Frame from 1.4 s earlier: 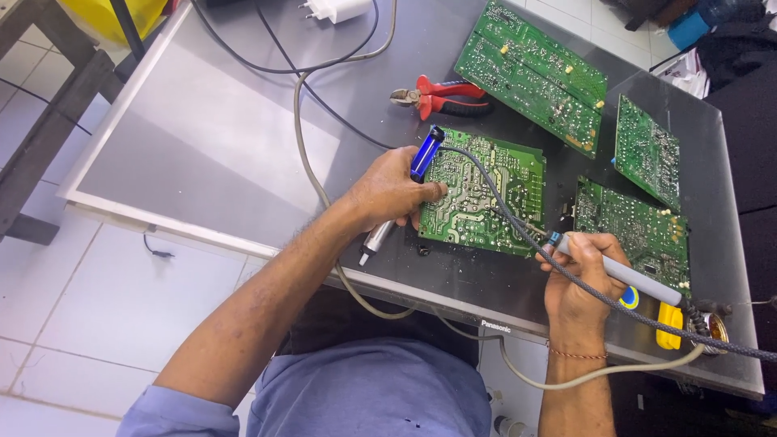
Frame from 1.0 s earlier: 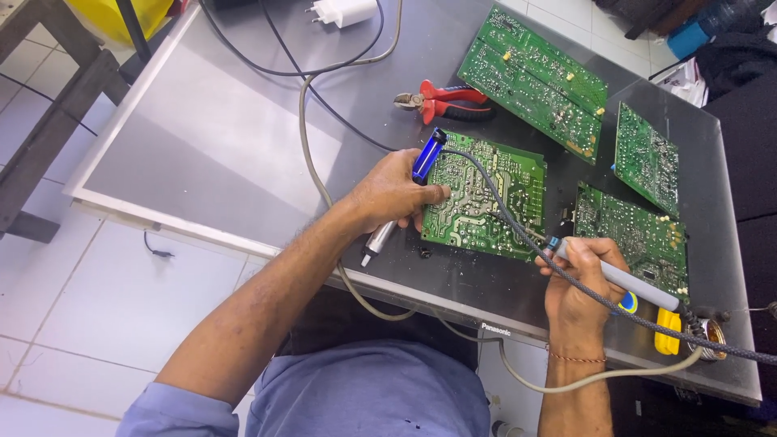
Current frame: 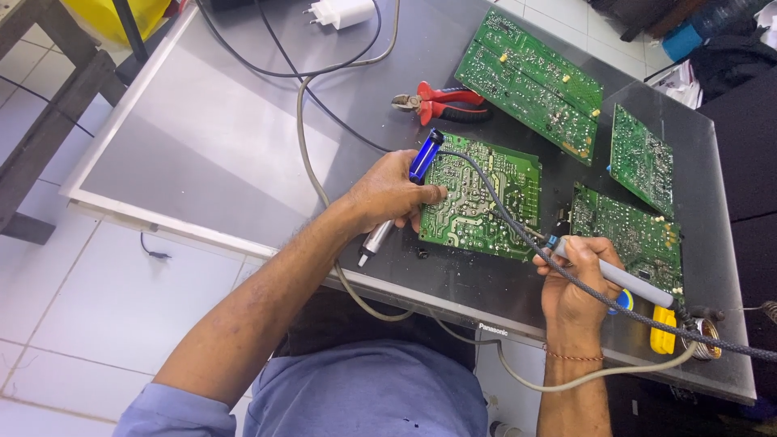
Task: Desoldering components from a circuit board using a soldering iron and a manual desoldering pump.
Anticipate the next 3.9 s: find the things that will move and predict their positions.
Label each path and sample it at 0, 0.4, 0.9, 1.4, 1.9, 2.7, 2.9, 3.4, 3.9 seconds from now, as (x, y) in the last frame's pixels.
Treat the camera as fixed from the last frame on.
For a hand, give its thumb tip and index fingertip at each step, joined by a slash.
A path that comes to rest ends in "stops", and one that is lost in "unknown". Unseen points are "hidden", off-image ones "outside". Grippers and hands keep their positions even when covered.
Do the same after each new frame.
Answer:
left hand: (443, 196)/(434, 183) (437, 190)/(432, 181) (444, 184)/(437, 176) (443, 188)/(438, 175) (445, 187)/(437, 177) (453, 186)/(442, 175) stops

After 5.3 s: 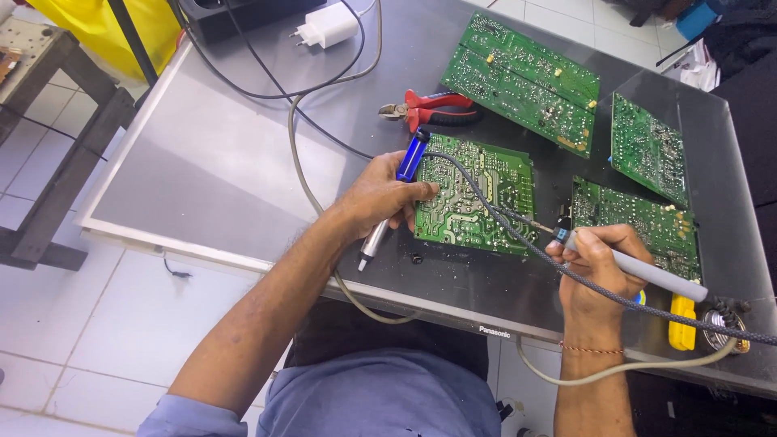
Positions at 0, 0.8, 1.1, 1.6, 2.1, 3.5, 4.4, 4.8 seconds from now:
grey soldering iron: (607, 255) (586, 259) (605, 268) (600, 270) (595, 267) (581, 263) stops
right hand: (581, 233)/(578, 240) (558, 232)/(557, 235) (583, 243)/(582, 248) (576, 247)/(573, 249) (572, 242)/(566, 245) (559, 239)/(558, 242) (555, 235)/(554, 242) (549, 239)/(550, 243)

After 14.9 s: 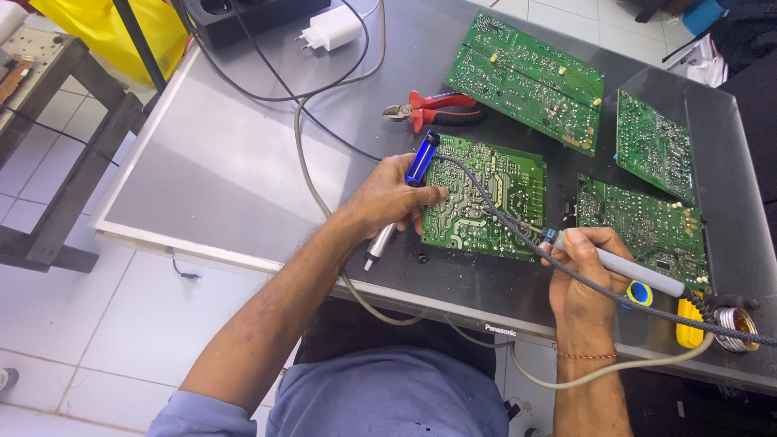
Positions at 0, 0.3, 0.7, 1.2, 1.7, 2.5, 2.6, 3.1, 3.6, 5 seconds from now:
grey soldering iron: (597, 256) (597, 255) (595, 256) (592, 259) (615, 266) (625, 277) (623, 276) (613, 255) (608, 256) (607, 256)
left hand: (445, 193)/(433, 184) (445, 193)/(433, 184) (444, 193)/(433, 185) (446, 192)/(432, 185) (447, 194)/(440, 167) (445, 192)/(437, 174) (447, 193)/(439, 172) (442, 191)/(437, 172) stops
right hand: (570, 232)/(571, 237) (567, 231)/(567, 236) (567, 233)/(569, 237) (561, 234)/(565, 239) (590, 242)/(589, 247) (597, 251)/(601, 260) (595, 250)/(597, 255) (582, 232)/(580, 236) stops

